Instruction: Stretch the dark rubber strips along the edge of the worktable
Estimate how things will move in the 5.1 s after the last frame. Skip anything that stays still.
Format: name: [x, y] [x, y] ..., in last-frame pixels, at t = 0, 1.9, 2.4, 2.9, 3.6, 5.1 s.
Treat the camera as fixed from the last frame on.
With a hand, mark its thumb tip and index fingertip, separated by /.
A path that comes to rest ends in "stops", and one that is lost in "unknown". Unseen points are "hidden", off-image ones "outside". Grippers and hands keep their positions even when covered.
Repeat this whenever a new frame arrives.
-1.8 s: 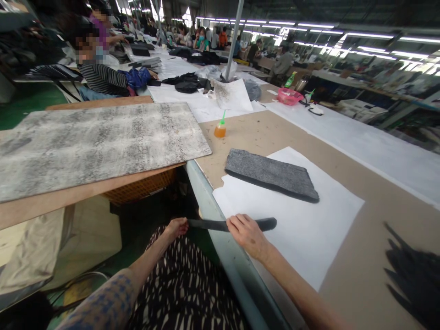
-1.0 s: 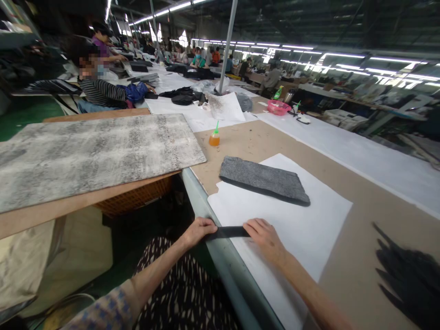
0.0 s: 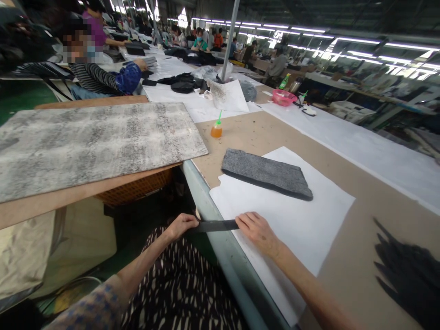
long dark rubber strip: [199, 226] [291, 225] outside hidden hidden hidden
right hand: [243, 224]/[236, 222] [338, 234]/[341, 244] outside outside [250, 181]/[244, 182] outside

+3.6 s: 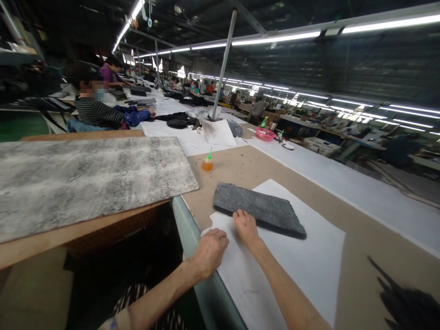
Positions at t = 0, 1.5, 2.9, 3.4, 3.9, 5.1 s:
long dark rubber strip: hidden outside [267, 268] [266, 266] [273, 275] [274, 273]
left hand: [224, 245]/[228, 249] [232, 227]/[242, 215] [219, 259]/[232, 247] [212, 251]/[222, 251] unknown
right hand: [241, 219]/[236, 220] outside [237, 264]/[231, 262] [234, 263]/[231, 265] [234, 261]/[233, 266] [234, 259]/[227, 256]

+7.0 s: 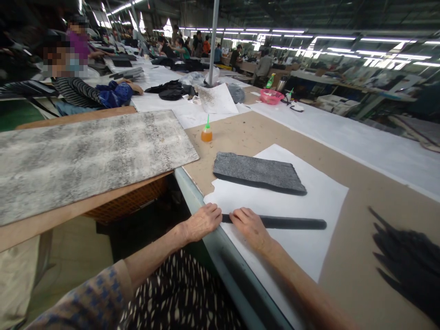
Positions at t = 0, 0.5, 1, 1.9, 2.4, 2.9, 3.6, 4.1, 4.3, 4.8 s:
long dark rubber strip: [271, 222] [270, 222] [266, 226] [252, 217] hidden hidden [228, 227] [218, 229] [219, 229] [215, 230]
left hand: [216, 221]/[218, 222] [209, 220]/[220, 218] [199, 210]/[207, 211] [204, 212]/[199, 222] unknown
right hand: [235, 220]/[231, 219] [234, 222]/[225, 216] [234, 224]/[224, 219] [229, 217]/[221, 216] unknown

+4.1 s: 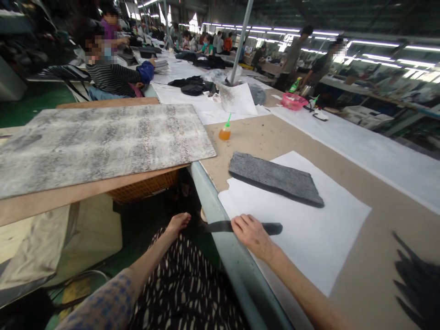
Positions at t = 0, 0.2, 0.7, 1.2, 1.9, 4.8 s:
long dark rubber strip: [232, 225] [233, 225] [229, 227] [211, 226] [200, 226] [323, 255]
left hand: [193, 212]/[194, 217] [214, 212]/[215, 218] [226, 223]/[224, 229] [209, 223]/[207, 228] [199, 224]/[195, 231] unknown
right hand: [240, 226]/[234, 225] [239, 226]/[234, 224] [256, 229]/[248, 225] [243, 228]/[237, 227] [241, 227]/[235, 225] [326, 256]/[329, 258]

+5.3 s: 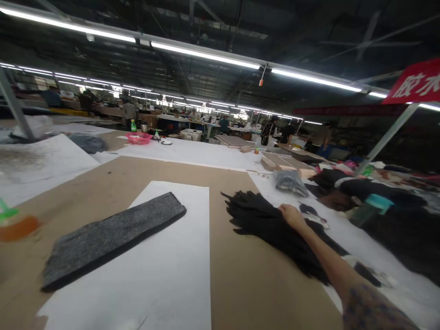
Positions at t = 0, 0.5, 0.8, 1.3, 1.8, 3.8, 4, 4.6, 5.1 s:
long dark rubber strip: hidden hidden hidden hidden hidden [199, 193] [179, 223] [145, 273] [143, 278]
right hand: [282, 207]/[281, 213] [244, 214]/[241, 211] [135, 262]/[132, 259] [103, 262]/[97, 271] [116, 264]/[105, 273] [202, 190]/[205, 189] [175, 226]/[174, 226] [138, 302]/[127, 304] [155, 280]/[147, 279]

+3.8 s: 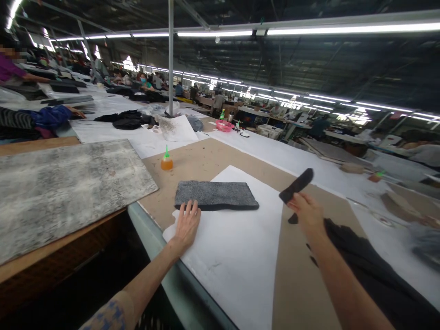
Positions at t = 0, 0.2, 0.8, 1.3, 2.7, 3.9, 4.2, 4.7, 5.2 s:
long dark rubber strip: [287, 195] [260, 212] [225, 233] [222, 235] [225, 238] [228, 240] [218, 244] [212, 244] [204, 250]
left hand: [193, 218]/[200, 212] [202, 224]/[207, 222] [182, 252]/[195, 232] [175, 243]/[188, 224] [174, 242]/[181, 245] [161, 251]/[174, 249] [159, 249]/[160, 263] [162, 252]/[159, 265] [148, 261]/[146, 272]
right hand: [294, 194]/[296, 195] [257, 214]/[254, 212] [218, 249]/[210, 244] [229, 243]/[222, 237] [194, 240]/[190, 241] [199, 247]/[188, 244] [181, 257]/[172, 254] [188, 253]/[182, 252] [201, 251]/[192, 250]

